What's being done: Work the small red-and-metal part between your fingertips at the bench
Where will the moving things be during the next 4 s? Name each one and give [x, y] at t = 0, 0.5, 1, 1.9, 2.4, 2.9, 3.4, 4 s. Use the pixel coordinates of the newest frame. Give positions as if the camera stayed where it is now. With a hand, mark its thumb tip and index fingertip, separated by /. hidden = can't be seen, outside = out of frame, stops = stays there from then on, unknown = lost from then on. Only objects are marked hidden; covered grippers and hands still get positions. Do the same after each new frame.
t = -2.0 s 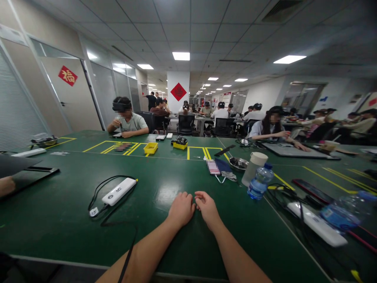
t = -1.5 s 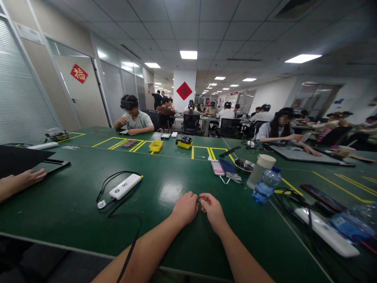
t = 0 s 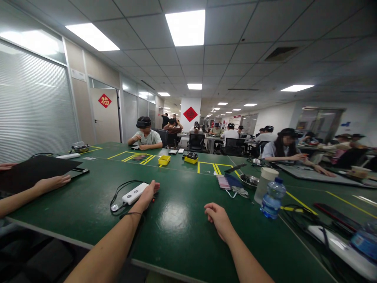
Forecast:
left hand: [155, 181]/[161, 186] [202, 196]/[206, 198] [202, 218]/[210, 213] [202, 215]/[206, 208] [205, 212]/[207, 203] [205, 210]/[207, 204] stops
right hand: [208, 211]/[205, 209] [214, 208]/[211, 205] [212, 217]/[208, 211] [210, 212]/[208, 210] [210, 209]/[210, 207] stops

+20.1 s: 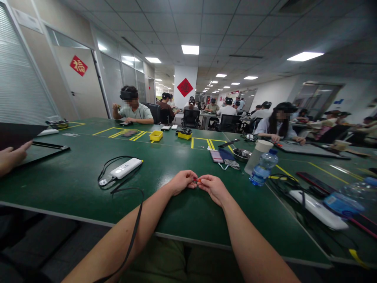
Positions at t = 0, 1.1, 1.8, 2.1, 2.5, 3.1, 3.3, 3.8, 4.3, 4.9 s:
left hand: [195, 181]/[197, 178] [197, 182]/[198, 178] [194, 184]/[196, 180] [194, 185]/[196, 181] [194, 185]/[197, 181] [194, 185]/[196, 180] [195, 183]/[198, 176] [194, 172]/[198, 177] [194, 172]/[198, 177] [197, 183]/[198, 177]

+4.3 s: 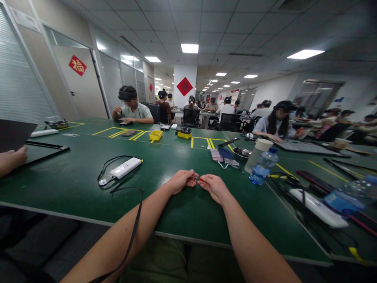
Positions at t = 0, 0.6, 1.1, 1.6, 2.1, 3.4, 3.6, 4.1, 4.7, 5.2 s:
left hand: [194, 171]/[198, 177] [196, 183]/[198, 176] [196, 179]/[199, 176] [196, 178]/[197, 175] [195, 180]/[197, 175] stops

